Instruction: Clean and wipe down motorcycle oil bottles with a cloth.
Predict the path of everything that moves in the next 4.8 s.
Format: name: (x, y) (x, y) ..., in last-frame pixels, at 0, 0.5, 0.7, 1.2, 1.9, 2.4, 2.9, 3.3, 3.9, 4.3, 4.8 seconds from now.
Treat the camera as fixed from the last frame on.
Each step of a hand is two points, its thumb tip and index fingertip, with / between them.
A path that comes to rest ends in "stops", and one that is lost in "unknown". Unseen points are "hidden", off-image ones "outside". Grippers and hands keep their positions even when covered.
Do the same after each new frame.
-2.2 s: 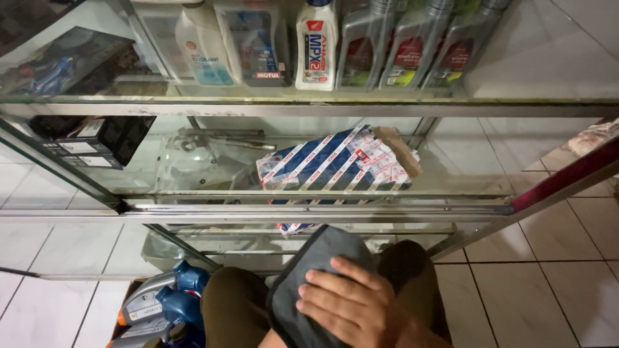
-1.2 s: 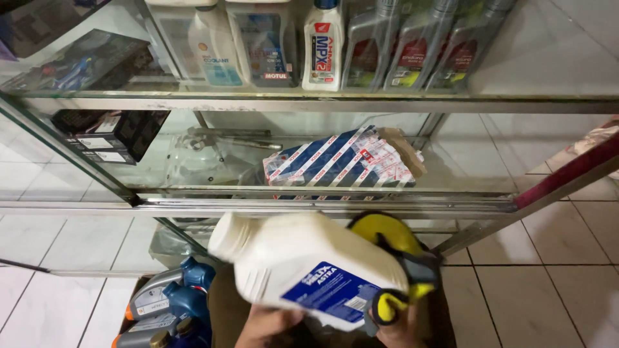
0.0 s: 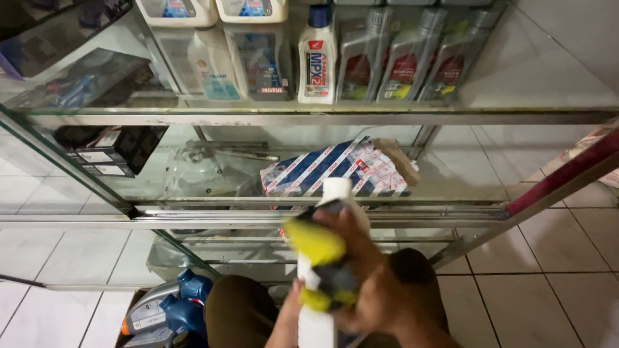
white Shell Helix oil bottle: (324, 276) (309, 264) (291, 256) (308, 244) (307, 256) (306, 257) (313, 267) (320, 269) (345, 282) (347, 248) (343, 213)
grey and yellow cloth: (324, 259) (362, 273) (362, 265) (400, 243) (381, 295) (393, 276) (393, 275) (392, 273) (395, 252) (407, 217) (302, 246)
left hand: (302, 286)/(329, 278) (268, 280)/(306, 265) (251, 276)/(287, 259) (294, 296)/(298, 243) (323, 280)/(315, 257) (317, 277)/(311, 252) (328, 289)/(320, 262) (331, 287)/(330, 267) (346, 301)/(344, 271) (342, 308)/(337, 250) (318, 290)/(321, 267)
right hand: (318, 299)/(320, 239) (358, 293)/(357, 274) (351, 296)/(359, 271) (376, 265)/(377, 248) (353, 306)/(364, 285) (351, 309)/(365, 298) unknown

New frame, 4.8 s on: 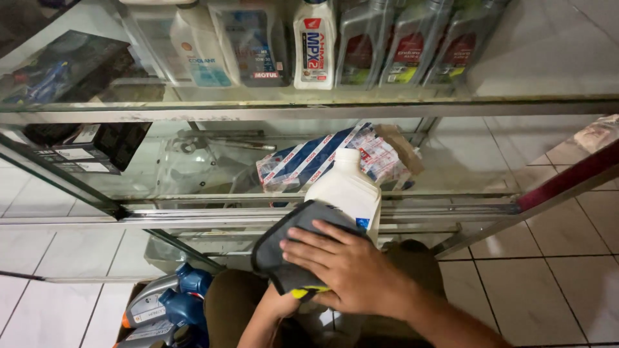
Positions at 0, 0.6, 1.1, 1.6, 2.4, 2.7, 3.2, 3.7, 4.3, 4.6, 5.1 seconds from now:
white Shell Helix oil bottle: (343, 205) (327, 254) (336, 227) (321, 254) (334, 194) (326, 256) (326, 223) (341, 254) (322, 272) (313, 273) (330, 262)
grey and yellow cloth: (300, 246) (319, 182) (365, 158) (313, 188) (302, 239) (310, 190) (357, 250) (400, 230) (409, 243) (392, 219) (441, 281)
left hand: (319, 285)/(321, 261) (334, 277)/(331, 239) (334, 281)/(329, 233) (318, 280)/(317, 244) (313, 271)/(306, 237) (322, 281)/(317, 244) (333, 277)/(317, 233) (347, 320)/(327, 259) (298, 317)/(278, 254) (298, 299)/(283, 259) (294, 293)/(293, 257)
right hand: (308, 289)/(296, 232) (312, 231)/(319, 183) (361, 181)/(366, 164) (300, 234)/(303, 185) (299, 280)/(296, 226) (300, 244)/(296, 198) (345, 285)/(372, 242) (409, 252)/(391, 255) (391, 297)/(389, 248) (390, 259)/(386, 247) (381, 306)/(383, 292)

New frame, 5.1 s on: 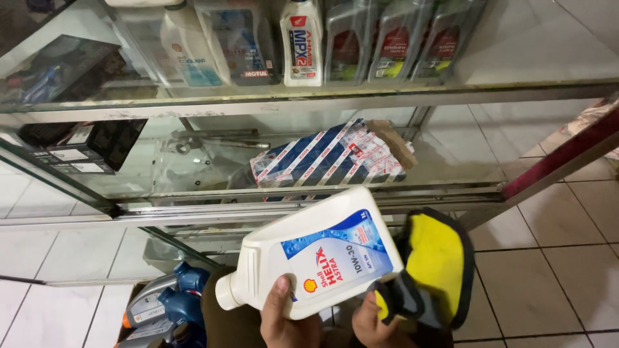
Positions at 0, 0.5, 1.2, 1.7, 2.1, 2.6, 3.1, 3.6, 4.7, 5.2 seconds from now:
white Shell Helix oil bottle: (317, 253) (301, 269) (296, 293) (309, 275) (310, 251) (316, 212) (309, 208) (306, 223) (308, 224) (332, 234)
grey and yellow cloth: (427, 271) (327, 263) (324, 253) (385, 257) (340, 256) (294, 255) (277, 214) (308, 178) (350, 230) (294, 319)
left hand: (281, 283)/(281, 250) (316, 297)/(298, 275) (314, 318)/(295, 268) (276, 302)/(281, 238) (333, 312)/(327, 263) (287, 250)/(309, 243) (272, 236)/(307, 233) (268, 233)/(320, 225) (275, 242)/(313, 233) (291, 274)/(340, 268)
right hand: (370, 297)/(372, 284) (325, 304)/(321, 258) (324, 293)/(324, 260) outside/(339, 290) unknown

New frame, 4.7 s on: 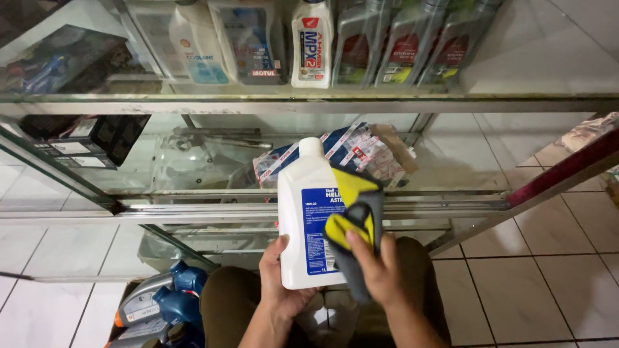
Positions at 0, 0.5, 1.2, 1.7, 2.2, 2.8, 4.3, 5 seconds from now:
white Shell Helix oil bottle: (314, 217) (338, 228) (315, 265) (336, 275) (327, 285) (300, 236) (302, 246) (310, 231)
grey and yellow cloth: (356, 224) (300, 310) (386, 267) (386, 224) (342, 247) (307, 284) (355, 308) (325, 214)
left hand: (281, 234)/(318, 226) (297, 266)/(345, 262) (296, 310)/(328, 270) (319, 334)/(327, 268) (327, 336)/(323, 287) (291, 315)/(293, 259) (306, 297)/(320, 249) (305, 254)/(333, 237)
right hand: (352, 236)/(344, 227) (308, 326)/(295, 313) (384, 280)/(391, 250) (371, 251)/(367, 237) (343, 295)/(339, 229) (313, 324)/(304, 285) (359, 314)/(352, 302) (325, 248)/(328, 188)

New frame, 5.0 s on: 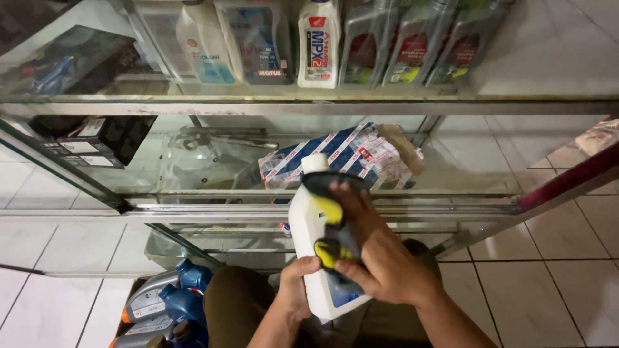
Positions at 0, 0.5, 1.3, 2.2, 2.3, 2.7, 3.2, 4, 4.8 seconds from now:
white Shell Helix oil bottle: (319, 237) (321, 242) (333, 272) (320, 239) (316, 235) (323, 183) (306, 233) (313, 213) (294, 215)
grey and yellow cloth: (336, 220) (324, 191) (335, 204) (334, 187) (333, 186) (295, 229) (323, 174) (339, 215) (330, 295)
left hand: (314, 260)/(342, 243) (307, 252)/(335, 240) (315, 277)/(345, 266) (286, 243)/(317, 240) (297, 261)/(309, 237) (294, 269)/(298, 246) (307, 258)/(314, 229) (311, 250)/(328, 234) (311, 273)/(327, 256)
right hand: (336, 255)/(338, 194) (335, 217)/(325, 173) (340, 240)/(333, 202) (324, 227)/(325, 187) (323, 222)/(326, 182) (286, 270)/(271, 232) (303, 213)/(303, 169) (341, 247)/(341, 208) (331, 328)/(316, 300)

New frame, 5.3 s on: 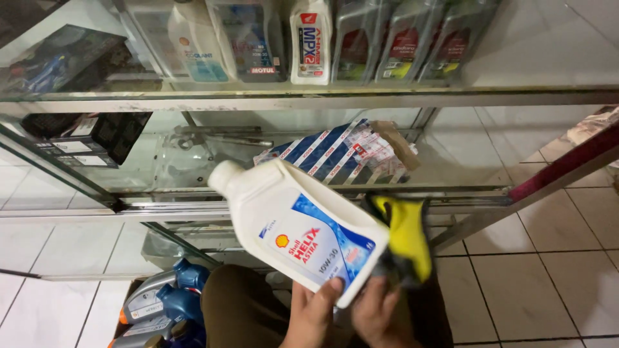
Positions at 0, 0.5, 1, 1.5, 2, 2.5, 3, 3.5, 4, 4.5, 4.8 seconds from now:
white Shell Helix oil bottle: (302, 230) (316, 236) (353, 249) (326, 212) (328, 215) (334, 199) (328, 203) (323, 213) (314, 224) (313, 238) (306, 244)
grey and yellow cloth: (401, 237) (389, 220) (387, 199) (319, 198) (307, 146) (303, 194) (345, 227) (340, 185) (378, 251) (366, 291) (393, 232)
left hand: (336, 281)/(328, 251) (349, 299)/(334, 254) (344, 299)/(339, 253) (330, 268)/(323, 227) (322, 261)/(318, 217) (306, 257)/(309, 235) (309, 256)/(313, 212) (319, 260)/(324, 224) (324, 273)/(324, 244) (342, 293)/(334, 260) (340, 292)/(331, 261)
right hand: (359, 281)/(364, 272) (398, 247)/(392, 230) (386, 229)/(393, 200) (331, 236)/(304, 203) (317, 157)/(320, 139) (301, 236)/(290, 207) (323, 274)/(351, 227) (331, 218)/(340, 174) (353, 277)/(368, 253) (370, 335)/(385, 319) (373, 273)/(384, 255)

